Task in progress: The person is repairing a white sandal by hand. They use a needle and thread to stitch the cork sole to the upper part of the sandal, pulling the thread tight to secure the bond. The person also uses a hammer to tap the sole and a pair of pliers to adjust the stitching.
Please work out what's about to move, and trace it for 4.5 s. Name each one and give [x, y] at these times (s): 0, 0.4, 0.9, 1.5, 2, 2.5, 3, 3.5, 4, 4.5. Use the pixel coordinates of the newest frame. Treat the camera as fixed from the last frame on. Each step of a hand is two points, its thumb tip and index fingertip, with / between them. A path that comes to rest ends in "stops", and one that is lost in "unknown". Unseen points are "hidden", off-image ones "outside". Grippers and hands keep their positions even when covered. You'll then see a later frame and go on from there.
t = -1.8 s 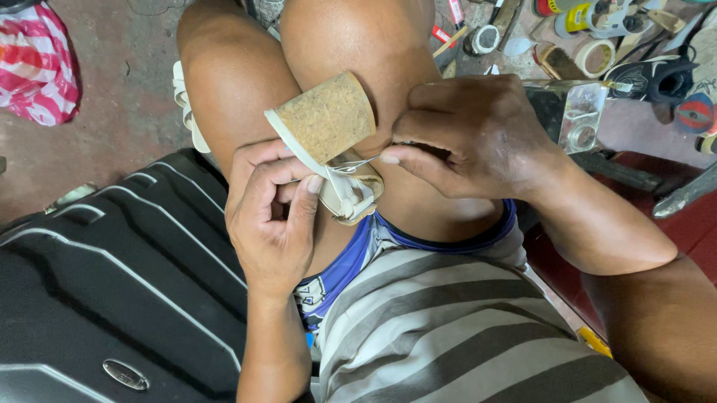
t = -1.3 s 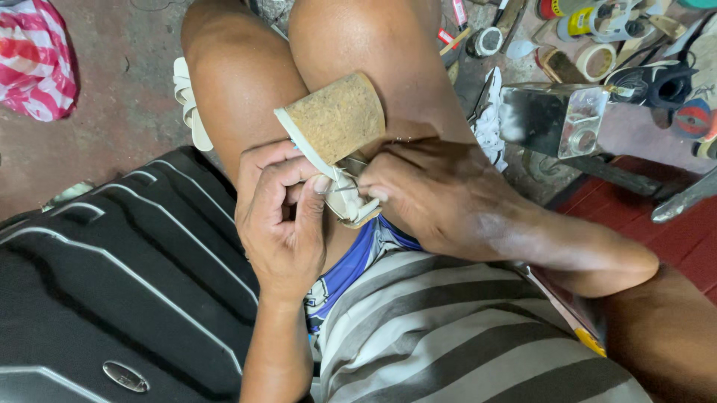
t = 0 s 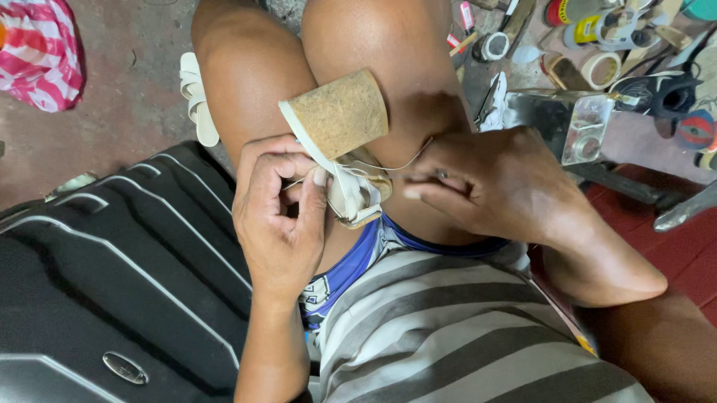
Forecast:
wooden-handled stitching awl: [440, 175] [397, 175] [389, 175] [438, 168] [410, 157] [404, 141] [387, 159] [360, 146] [376, 188] [383, 188]
white stitching thread: [387, 168] [354, 170] [355, 169] [373, 172] [350, 164] [335, 168] [335, 176] [353, 164] [347, 162] [343, 163]
left hand: [318, 166]/[313, 167] [311, 167]/[307, 165] [225, 175]/[216, 168] [321, 192]/[307, 182] [334, 171]/[320, 171] [324, 176]/[310, 175] [337, 181]/[321, 174] [317, 180]/[297, 174] [325, 187]/[304, 173] [347, 203]/[324, 176]
right hand: [411, 194]/[425, 179] [378, 179]/[382, 166] [390, 180]/[391, 163] [406, 174]/[416, 167] [370, 165]/[356, 143] [354, 162]/[346, 158] [346, 176]/[334, 154] [403, 160]/[371, 143] [396, 156]/[371, 145] [390, 165]/[357, 165]

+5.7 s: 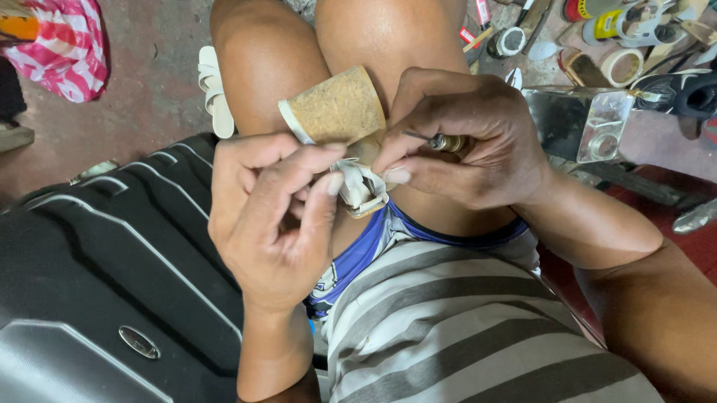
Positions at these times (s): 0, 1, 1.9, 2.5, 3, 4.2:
wooden-handled stitching awl: [438, 142] [417, 129] [431, 138] [434, 121] [439, 107] [431, 133]
white stitching thread: [356, 160] [365, 158] [373, 152] [378, 143] [381, 139] [378, 155]
left hand: [336, 170]/[325, 149] [360, 158]/[345, 149] [345, 180]/[335, 162] [366, 160]/[369, 155] [366, 147]/[365, 141] [359, 156]/[347, 144]
right hand: [385, 177]/[383, 163] [375, 168]/[372, 151] [399, 144]/[385, 133] [390, 141]/[390, 136] [396, 127]/[402, 127] [396, 150]/[394, 145]

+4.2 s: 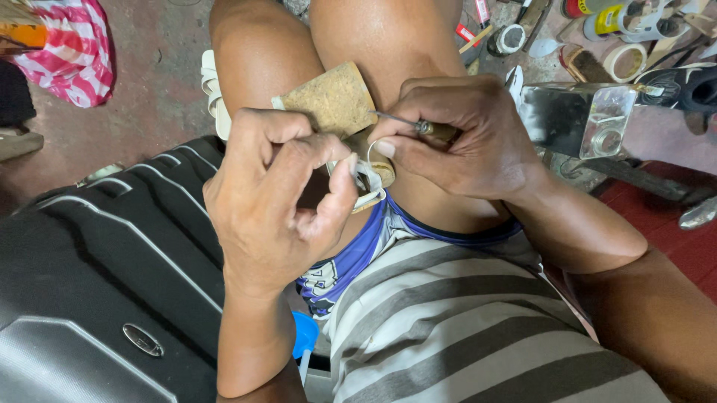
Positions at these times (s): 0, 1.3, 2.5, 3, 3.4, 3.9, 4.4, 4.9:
wooden-handled stitching awl: [423, 128] [410, 134] [414, 140] [440, 124] [420, 127] [419, 139] [405, 151] [397, 149]
white stitching thread: [370, 151] [351, 158] [355, 150] [374, 150] [365, 143] [354, 148] [346, 151] [337, 156]
left hand: [350, 152]/[336, 139] [335, 182]/[323, 166] [348, 146]/[333, 137] [336, 167]/[325, 141] [357, 150]/[347, 134] [350, 149]/[333, 130] [323, 171]/[301, 154] [329, 178]/[308, 162]
right hand: [388, 146]/[386, 140] [373, 145]/[371, 137] [373, 157]/[378, 141] [392, 145]/[397, 141] [377, 149]/[377, 140] [369, 155]/[371, 139] [370, 153]/[371, 143] [372, 162]/[367, 143]

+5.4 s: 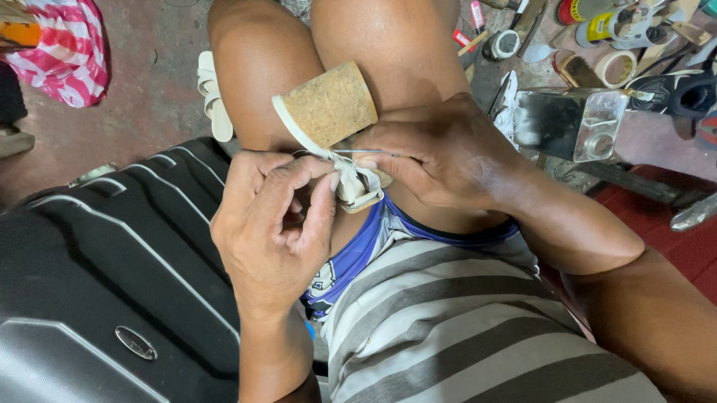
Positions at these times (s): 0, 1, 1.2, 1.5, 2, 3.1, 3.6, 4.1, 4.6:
wooden-handled stitching awl: [379, 151] [393, 194] [410, 172] [438, 152] [396, 157] [376, 165] [411, 154] [434, 155] [402, 155]
white stitching thread: [345, 157] [333, 182] [336, 168] [362, 163] [353, 150] [343, 153] [349, 154] [352, 157] [363, 148]
left hand: [334, 178]/[321, 160] [353, 212]/[340, 202] [345, 205]/[321, 184] [338, 171]/[330, 148] [337, 169]/[331, 150] [329, 171]/[317, 160] [329, 172]/[315, 155] [345, 165]/[332, 146] [339, 164]/[330, 151]
right hand: [371, 163]/[358, 144] [371, 208]/[363, 189] [379, 193]/[377, 181] [391, 174]/[389, 163] [379, 158]/[377, 139] [374, 163]/[368, 150] [378, 145]/[385, 146] [390, 151]/[393, 144] [375, 146]/[382, 133]

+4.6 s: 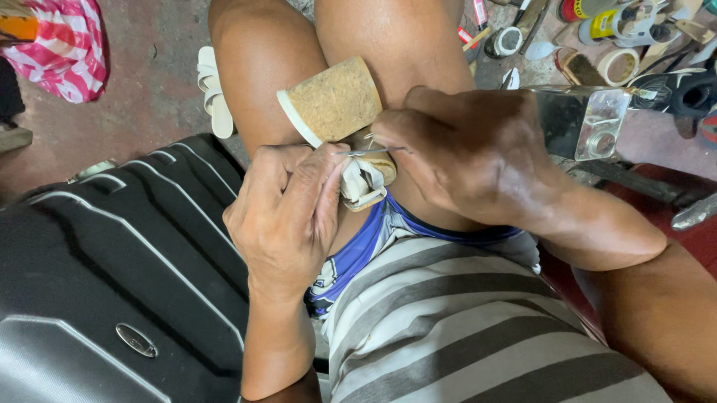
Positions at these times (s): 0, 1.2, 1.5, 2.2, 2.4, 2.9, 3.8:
wooden-handled stitching awl: [404, 149] [366, 161] [369, 159] [381, 162] [386, 161] [362, 172] [357, 176]
white stitching thread: [365, 142] [348, 150] [349, 150] [338, 150] [340, 153] [335, 150] [331, 149]
left hand: [341, 158]/[332, 145] [337, 160]/[328, 139] [337, 175]/[319, 156] [339, 172]/[326, 164] [329, 173]/[323, 167] [330, 169]/[323, 161] [335, 167]/[323, 159]
right hand: [377, 140]/[385, 127] [382, 154]/[363, 136] [373, 151]/[364, 135] [368, 160]/[369, 150] [371, 158]/[372, 147] [376, 164]/[362, 147] [370, 174]/[365, 158]

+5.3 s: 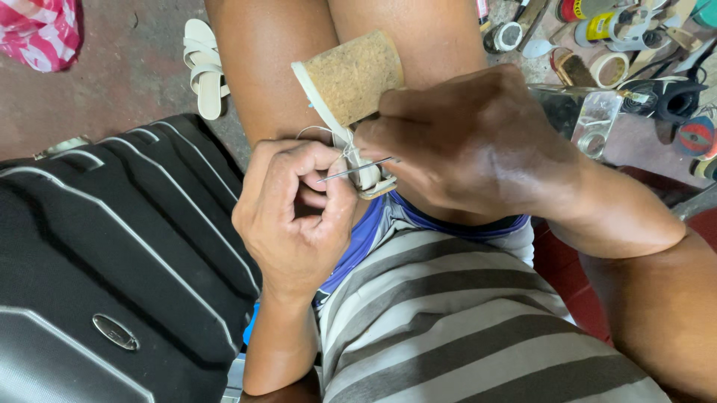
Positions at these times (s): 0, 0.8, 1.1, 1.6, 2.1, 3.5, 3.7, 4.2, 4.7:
wooden-handled stitching awl: [390, 159] [501, 122] [508, 102] [427, 142] [406, 128] [419, 156] [460, 138] [440, 136] [508, 110]
white stitching thread: [341, 142] [383, 126] [388, 128] [402, 115] [391, 105] [393, 122] [395, 128] [373, 136] [403, 134]
left hand: [339, 159]/[331, 155] [341, 153]/[316, 116] [343, 145]/[334, 140] [340, 144]/[329, 140] [340, 142]/[329, 139] [340, 143]/[314, 164] [341, 144]/[316, 168] [302, 146]/[310, 169] [343, 150]/[318, 127]
right hand: [375, 158]/[378, 140] [444, 121]/[449, 113] [479, 118]/[478, 87] [447, 150]/[437, 130] [410, 133]/[400, 109] [420, 173]/[408, 125] [402, 147]/[419, 109] [400, 136]/[412, 131] [471, 120]/[472, 130]

